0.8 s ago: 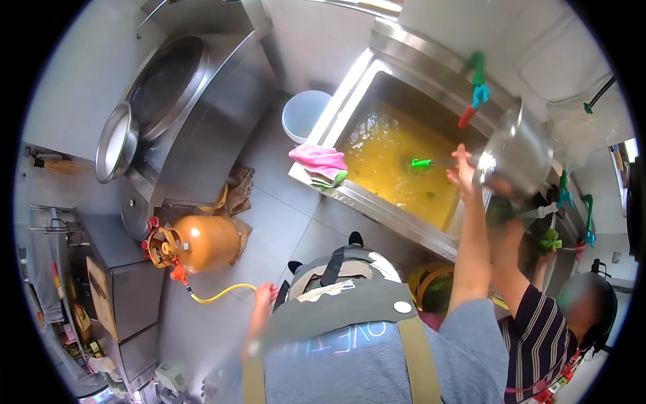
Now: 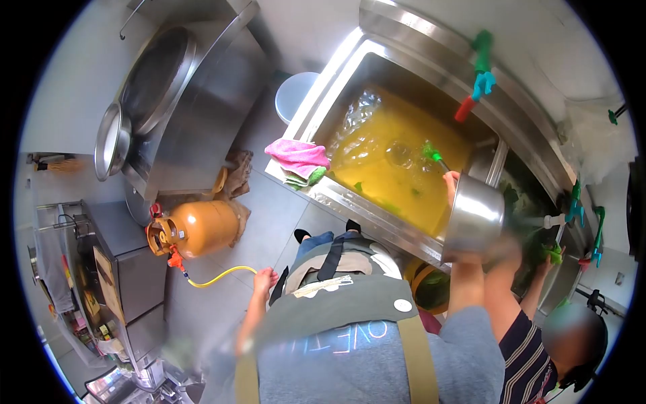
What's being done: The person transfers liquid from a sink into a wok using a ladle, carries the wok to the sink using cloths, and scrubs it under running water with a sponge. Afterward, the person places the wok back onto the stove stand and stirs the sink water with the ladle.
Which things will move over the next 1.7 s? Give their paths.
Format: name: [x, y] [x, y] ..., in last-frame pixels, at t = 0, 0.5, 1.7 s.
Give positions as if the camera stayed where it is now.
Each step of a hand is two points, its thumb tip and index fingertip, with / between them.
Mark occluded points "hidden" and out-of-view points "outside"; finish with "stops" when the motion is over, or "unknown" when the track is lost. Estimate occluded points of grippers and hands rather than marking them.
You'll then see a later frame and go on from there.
steel ladle with green-tipped handle: [472, 212] [454, 212] [479, 209]
left hand: [269, 268]/[273, 270] [271, 267]/[275, 269] [276, 257]/[279, 260]

